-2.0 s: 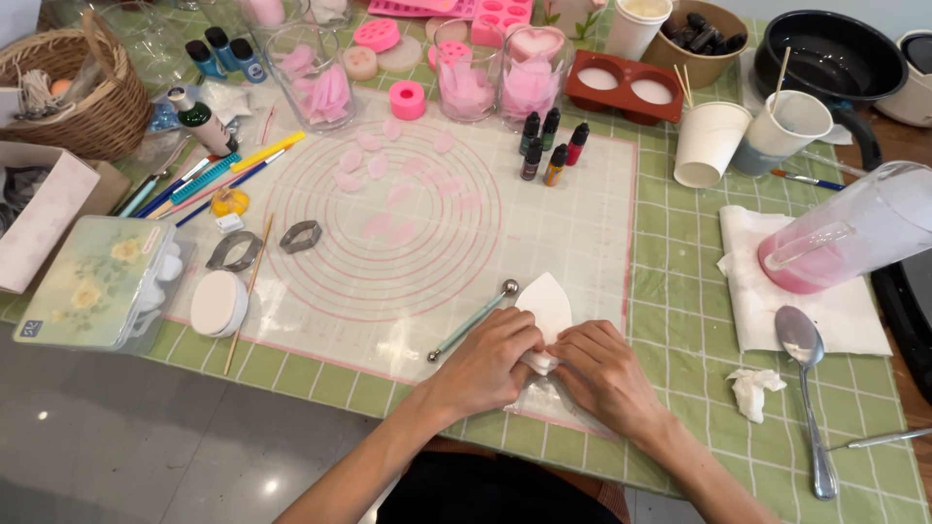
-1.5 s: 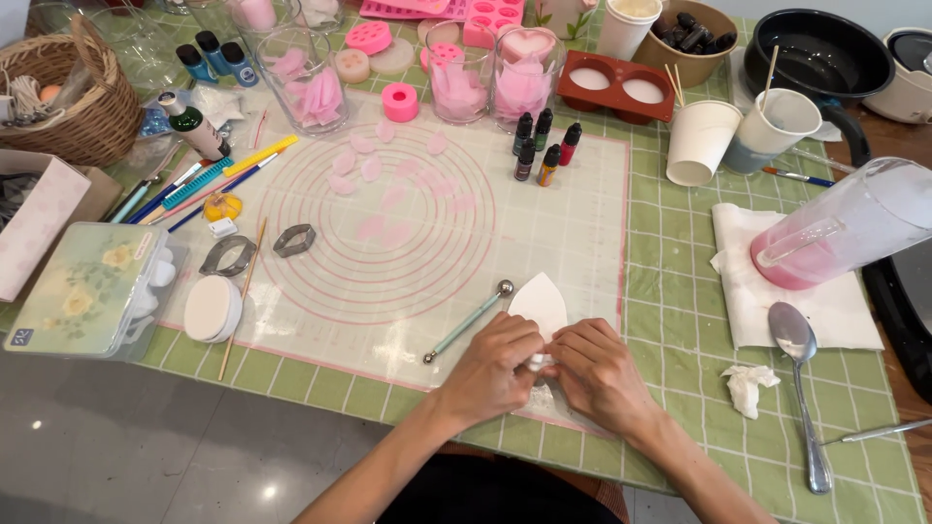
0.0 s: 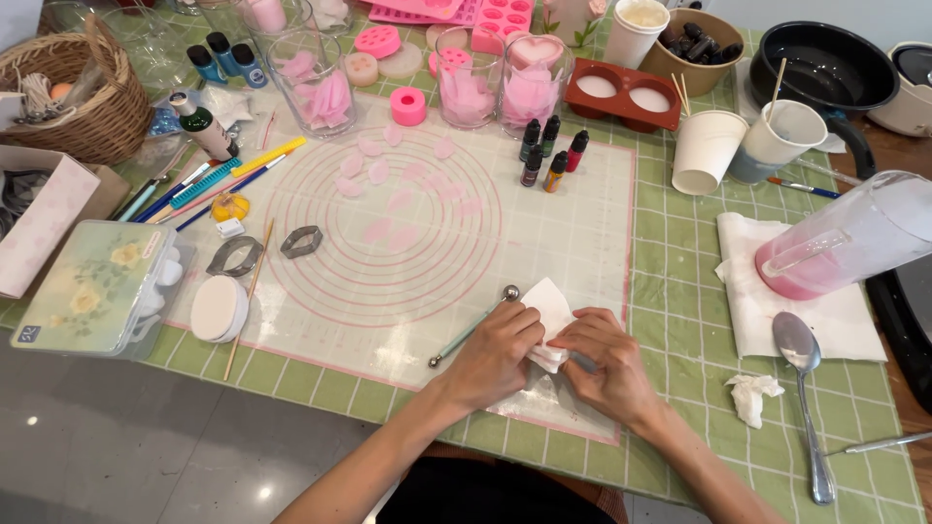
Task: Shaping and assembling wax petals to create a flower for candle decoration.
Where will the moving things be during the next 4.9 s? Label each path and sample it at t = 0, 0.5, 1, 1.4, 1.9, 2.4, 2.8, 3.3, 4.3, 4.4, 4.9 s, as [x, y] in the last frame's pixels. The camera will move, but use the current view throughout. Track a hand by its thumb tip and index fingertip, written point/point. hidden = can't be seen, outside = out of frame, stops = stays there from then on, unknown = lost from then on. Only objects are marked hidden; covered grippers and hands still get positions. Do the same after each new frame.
white leaf-shaped veiner mold half (smooth back): [549, 316] [549, 317] [545, 315] [546, 316] [550, 321] [545, 326] [548, 328] [553, 341] [587, 286] [582, 274] [582, 274]
left hand: [523, 352]/[535, 345] [533, 353]/[540, 347] [523, 352]/[539, 339] [539, 351]/[536, 346] [530, 357]/[538, 347] [528, 356]/[529, 357] [533, 362]/[535, 363] [531, 397]/[529, 363] [575, 311]/[580, 295] [561, 346]/[554, 335] [526, 353]/[527, 349]
right hand: [564, 359]/[553, 344] [570, 356]/[553, 343] [561, 354]/[554, 338] [570, 363]/[559, 338] [564, 362]/[562, 343] [555, 388]/[558, 343] [562, 372]/[555, 353] [559, 400]/[570, 402] [553, 405]/[546, 393] [554, 406]/[547, 396] [563, 408]/[556, 421]

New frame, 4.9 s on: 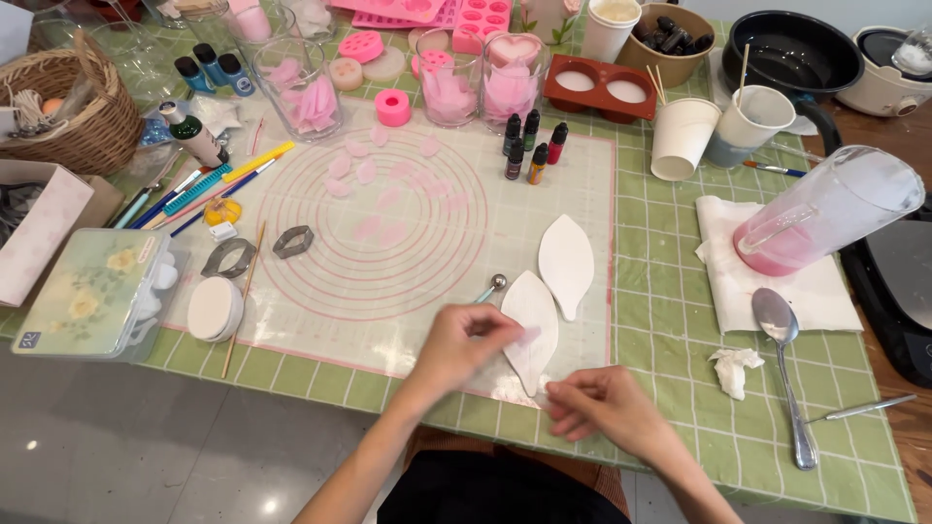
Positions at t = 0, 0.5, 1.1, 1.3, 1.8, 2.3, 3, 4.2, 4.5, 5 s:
teal ball-tipped modeling tool: [484, 295] [484, 295] [459, 278] [527, 326] [534, 317] [541, 330] [539, 330] [560, 341] [548, 317] [560, 336]
thin pink wax petal: [527, 335] [544, 324] [563, 312] [561, 310] [566, 307] [573, 317] [574, 319] [588, 317] [580, 315] [586, 320]
left hand: [518, 336]/[518, 333] [572, 362]/[560, 347] [458, 303]/[450, 293] [528, 341]/[514, 343] [530, 333]/[517, 342] [544, 346]/[525, 350] [536, 346]/[524, 350] [535, 370]/[544, 357] [535, 335]/[532, 342] [554, 352]/[546, 356]
right hand: [556, 389]/[551, 403] [597, 293]/[527, 274] [604, 264]/[544, 250] [611, 267]/[543, 254] [620, 272]/[558, 263] [618, 274]/[552, 265] [621, 275]/[570, 266] [641, 270]/[568, 254] stops

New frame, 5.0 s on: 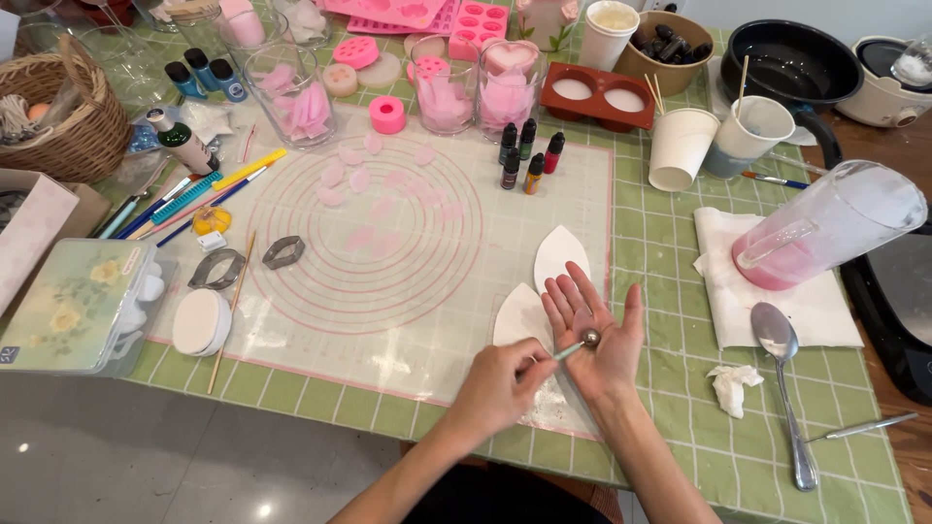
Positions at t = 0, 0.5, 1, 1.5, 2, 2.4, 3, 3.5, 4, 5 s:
teal ball-tipped modeling tool: [559, 355] [469, 316] [454, 321] stops
thin pink wax petal: [585, 333] [565, 330] [507, 317] [514, 325] [509, 315] [497, 292] [420, 174] [440, 159] [456, 158] [456, 158]
thin pink wax petal: [383, 245] [383, 245] [383, 245] [383, 245] [383, 245] [383, 245] hidden hidden [394, 241] [418, 259]
left hand: [553, 367]/[545, 371] [470, 324]/[463, 312] [510, 301]/[505, 301] [513, 322]/[518, 316] [503, 308]/[512, 299] [496, 301]/[492, 298] [419, 181]/[414, 180] [436, 168]/[438, 165] [387, 243]/[394, 235] [423, 239]/[419, 239]
right hand: [638, 283]/[569, 267] [607, 280]/[548, 259] [526, 312]/[506, 315] [527, 327]/[509, 337] [528, 321]/[506, 324] [510, 309]/[505, 287] [537, 304]/[528, 293] [550, 301]/[537, 296] [559, 303]/[545, 296] [577, 317]/[559, 312]

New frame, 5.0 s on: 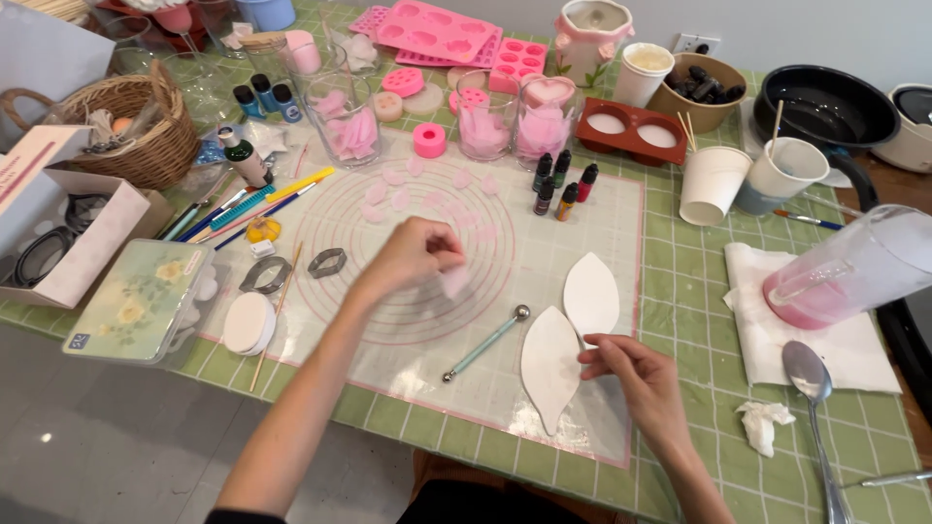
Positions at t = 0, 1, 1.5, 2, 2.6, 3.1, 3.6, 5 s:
white leaf-shaped veiner mold half (smooth back): [591, 295] [596, 296] [599, 290] [572, 341] [557, 355] [556, 362] [557, 351] [562, 349]
thin pink wax petal: [454, 279] [560, 381] [559, 387] [555, 391] hidden hidden hidden hidden
left hand: [459, 261]/[456, 260] [547, 411]/[556, 409] [543, 431]/[555, 413] [547, 327]/[541, 309] [535, 360]/[533, 332] [534, 364]/[530, 337] [552, 440]/[550, 422] [554, 405]/[564, 396]
right hand: [607, 345]/[589, 339] [587, 361]/[604, 321] [615, 334]/[614, 321] [571, 397]/[579, 377] [557, 431]/[566, 406] [572, 434]/[575, 406] [595, 426]/[578, 396] [583, 416]/[574, 391]

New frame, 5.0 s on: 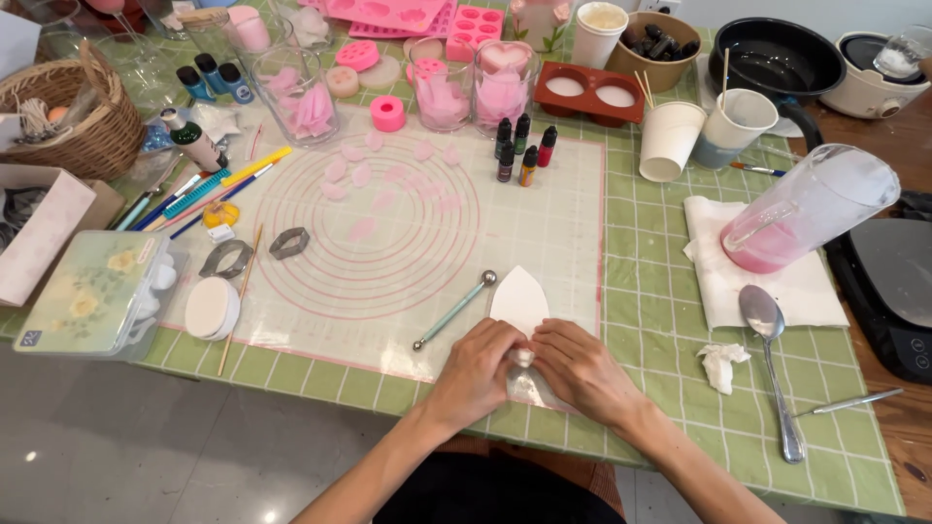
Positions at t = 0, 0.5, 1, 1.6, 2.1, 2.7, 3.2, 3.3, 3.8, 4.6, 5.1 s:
white leaf-shaped veiner mold half (smooth back): [520, 307] [517, 309] [519, 301] [519, 299] [518, 297] [517, 292] [516, 294] [516, 294] [516, 292] stops
white leaf-shaped veiner mold half (veined face): hidden hidden [511, 327] [503, 307] [501, 313] [496, 307] [490, 309] [487, 306] [488, 303] [497, 296] [487, 305]
left hand: [510, 358]/[519, 348] [512, 356]/[517, 351] [513, 361]/[512, 332] [502, 343]/[509, 337] [501, 340]/[509, 329] [506, 346]/[512, 322] [496, 331]/[506, 327] [497, 328]/[503, 329] [509, 337]/[510, 307] [502, 323]/[509, 316] [508, 327]/[513, 309]
right hand: [541, 367]/[530, 344] [543, 374]/[533, 349] [541, 354]/[537, 339] [542, 351]/[533, 330] [541, 347]/[531, 325] [546, 340]/[534, 321] [544, 345]/[533, 319] [535, 351]/[530, 311] [544, 332]/[528, 312] [549, 324]/[529, 306] [546, 334]/[531, 302]

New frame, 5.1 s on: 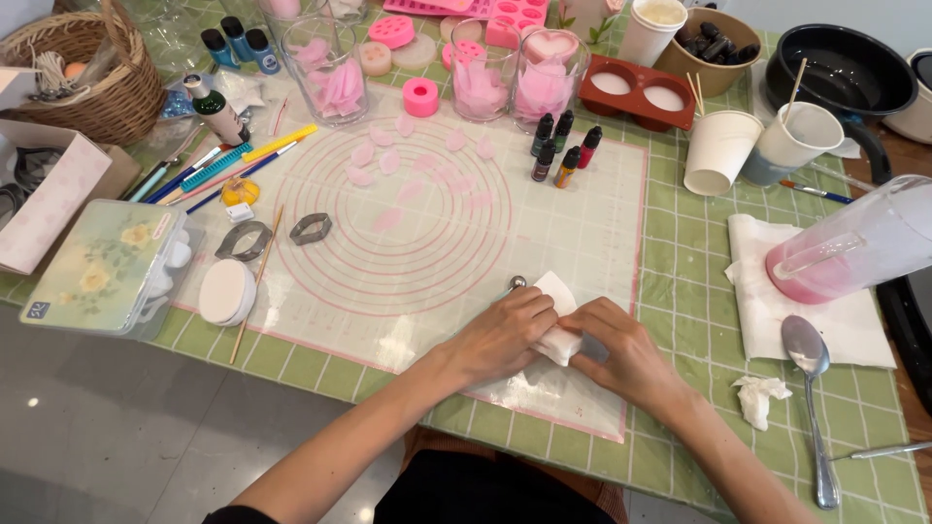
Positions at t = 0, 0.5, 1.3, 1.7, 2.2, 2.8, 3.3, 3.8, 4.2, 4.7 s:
white leaf-shaped veiner mold half (smooth back): [558, 306] [560, 302] [555, 311] [555, 319] [553, 317] [558, 335] [581, 251] [600, 291] stops
white leaf-shaped veiner mold half (veined face): [555, 357] [556, 347] [553, 357] [551, 369] [553, 364] [546, 392] [549, 346] [561, 332] [546, 366] [546, 366]
thin pink wax petal: hidden hidden hidden hidden hidden hidden [544, 358] [549, 360] [538, 312] [593, 336]
left hand: [538, 345]/[546, 328] [542, 343]/[541, 334] [531, 337]/[536, 333] [545, 366]/[539, 342] [523, 346]/[526, 348] [536, 394]/[539, 346] [576, 248]/[574, 255] [568, 387]/[553, 358] [523, 310]/[530, 309] [546, 340]/[544, 323]
right hand: [578, 357]/[566, 323] [573, 352]/[559, 323] [575, 350]/[557, 328] [581, 352]/[559, 328] [569, 361]/[562, 337] [564, 395]/[565, 393] [557, 396]/[544, 392] [565, 387]/[550, 379] [586, 376]/[573, 402] [646, 289]/[571, 265]

